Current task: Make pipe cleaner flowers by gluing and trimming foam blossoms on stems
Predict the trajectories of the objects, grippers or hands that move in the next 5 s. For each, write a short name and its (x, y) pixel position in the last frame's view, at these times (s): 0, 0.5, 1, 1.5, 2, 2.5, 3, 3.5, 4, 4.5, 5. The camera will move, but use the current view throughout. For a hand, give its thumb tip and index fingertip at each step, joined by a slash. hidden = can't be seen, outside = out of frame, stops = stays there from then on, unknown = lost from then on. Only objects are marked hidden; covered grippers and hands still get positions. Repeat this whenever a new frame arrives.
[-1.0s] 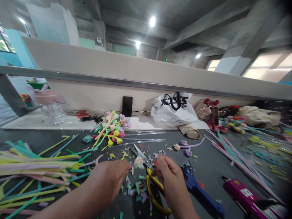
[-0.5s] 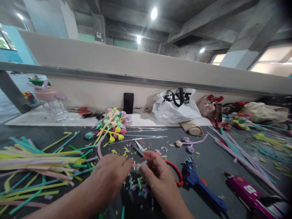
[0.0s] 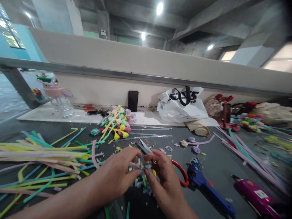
left hand: (137, 170)/(142, 161) (136, 173)/(140, 168) (135, 172)/(137, 173) (137, 172)/(140, 172) (133, 174)/(141, 167) (135, 173)/(139, 170) (134, 175)/(140, 173) (133, 174)/(134, 172) (134, 170)/(135, 172) (140, 168)/(142, 165) (139, 169)/(142, 170)
right hand: (149, 169)/(152, 152) (146, 172)/(152, 153) (143, 172)/(149, 153) (144, 167)/(142, 158) (142, 170)/(142, 161) (142, 172)/(140, 163) (144, 169)/(142, 164) (150, 182)/(145, 170) (147, 182)/(145, 165) (149, 168)/(148, 160) (146, 170)/(146, 163)

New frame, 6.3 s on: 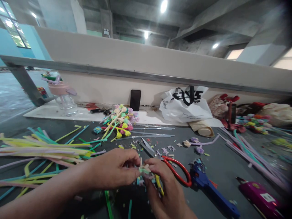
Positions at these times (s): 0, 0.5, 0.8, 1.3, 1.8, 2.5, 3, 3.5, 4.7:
pink pipe cleaner stem with pastel blossom: (143, 170) (143, 164) (145, 166) (144, 167) (143, 169) (144, 165) (144, 165) (144, 167) (164, 139)
left hand: (137, 171)/(138, 174) (132, 163)/(133, 170) (133, 167)/(133, 173) (139, 172)/(140, 168) (139, 171)/(140, 172) (141, 171)/(142, 168) (135, 166)/(137, 168) (136, 167)/(136, 171) (168, 148)/(163, 151)
right hand: (151, 181)/(150, 168) (154, 165)/(153, 152) (151, 164)/(149, 155) (149, 165)/(147, 159) (146, 169)/(145, 161) (147, 165)/(146, 161) (150, 176)/(151, 165) (146, 176)/(146, 160) (171, 159)/(166, 160)

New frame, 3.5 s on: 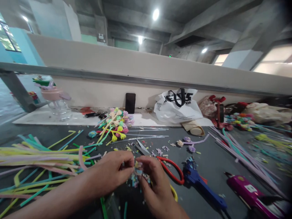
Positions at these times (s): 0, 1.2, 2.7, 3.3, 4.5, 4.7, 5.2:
pink pipe cleaner stem with pastel blossom: (138, 167) (156, 139) (154, 150) (153, 150) (147, 159) (147, 161) (148, 162)
left hand: (130, 168)/(130, 172) (159, 148)/(155, 151) (161, 155)/(158, 152) (160, 157)/(160, 156) (153, 164)/(156, 160) (155, 165)/(158, 164) (155, 166)/(155, 165)
right hand: (140, 176)/(139, 161) (162, 158)/(158, 159) (153, 159)/(152, 167) (152, 158)/(151, 167) (153, 159)/(146, 166) (152, 161)/(147, 167) (150, 163)/(149, 173)

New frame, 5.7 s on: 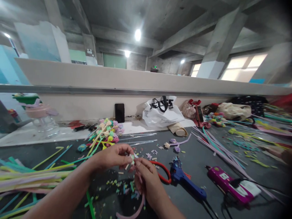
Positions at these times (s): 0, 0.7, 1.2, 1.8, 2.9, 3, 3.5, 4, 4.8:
pink pipe cleaner stem with pastel blossom: (132, 160) (135, 159) (133, 165) (134, 166) (134, 163) (132, 163) (129, 164) (132, 163) (130, 167)
left hand: (134, 160)/(133, 158) (135, 157)/(139, 152) (132, 166)/(138, 166) (130, 167)/(137, 169) (132, 168)/(139, 158) (133, 168)/(139, 159) (132, 160)/(134, 160) (129, 165)/(138, 157) (133, 170)/(136, 168)
right hand: (136, 160)/(132, 167) (138, 160)/(137, 167) (137, 162)/(137, 168) (136, 165)/(137, 169) (135, 164)/(137, 169) (136, 163)/(136, 169) (134, 162)/(130, 170) (134, 164)/(131, 172) (133, 169)/(132, 176)

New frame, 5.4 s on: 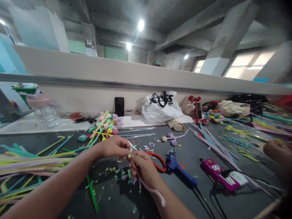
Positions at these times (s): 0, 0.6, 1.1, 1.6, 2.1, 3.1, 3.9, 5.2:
pink pipe cleaner stem with pastel blossom: (130, 153) (128, 153) (129, 154) (127, 153) (126, 155) (138, 146) (138, 146) (141, 146)
left hand: (132, 154)/(131, 156) (129, 155)/(129, 155) (130, 154)/(129, 154) (126, 157)/(135, 149) (123, 159)/(130, 155) (129, 148)/(135, 139) (137, 147)/(136, 149) (140, 149)/(140, 138)
right hand: (131, 155)/(130, 161) (126, 157)/(126, 164) (127, 157)/(128, 166) (129, 155)/(127, 162) (126, 156)/(125, 165) (138, 148)/(137, 158) (138, 151)/(135, 157) (143, 149)/(137, 156)

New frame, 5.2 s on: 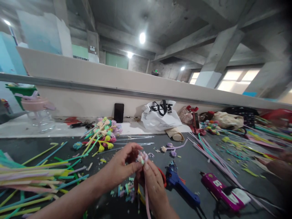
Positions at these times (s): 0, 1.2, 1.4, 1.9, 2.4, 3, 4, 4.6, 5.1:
pink pipe cleaner stem with pastel blossom: (142, 159) (136, 151) (136, 151) (139, 159) (140, 160) (138, 162) (138, 166) (136, 165) (136, 170)
left hand: (141, 162)/(141, 150) (139, 155)/(141, 161) (138, 153)/(138, 161) (135, 160)/(138, 165) (137, 160)/(138, 167) (137, 161)/(136, 170) (138, 165)/(134, 174) (136, 166)/(134, 172) (135, 172)/(134, 174)
right hand: (145, 163)/(138, 170) (142, 160)/(141, 161) (149, 155)/(148, 154) (146, 160)/(145, 165) (144, 162)/(143, 168) (142, 163)/(143, 171) (142, 165)/(143, 167) (144, 164)/(142, 162) (143, 167)/(142, 171)

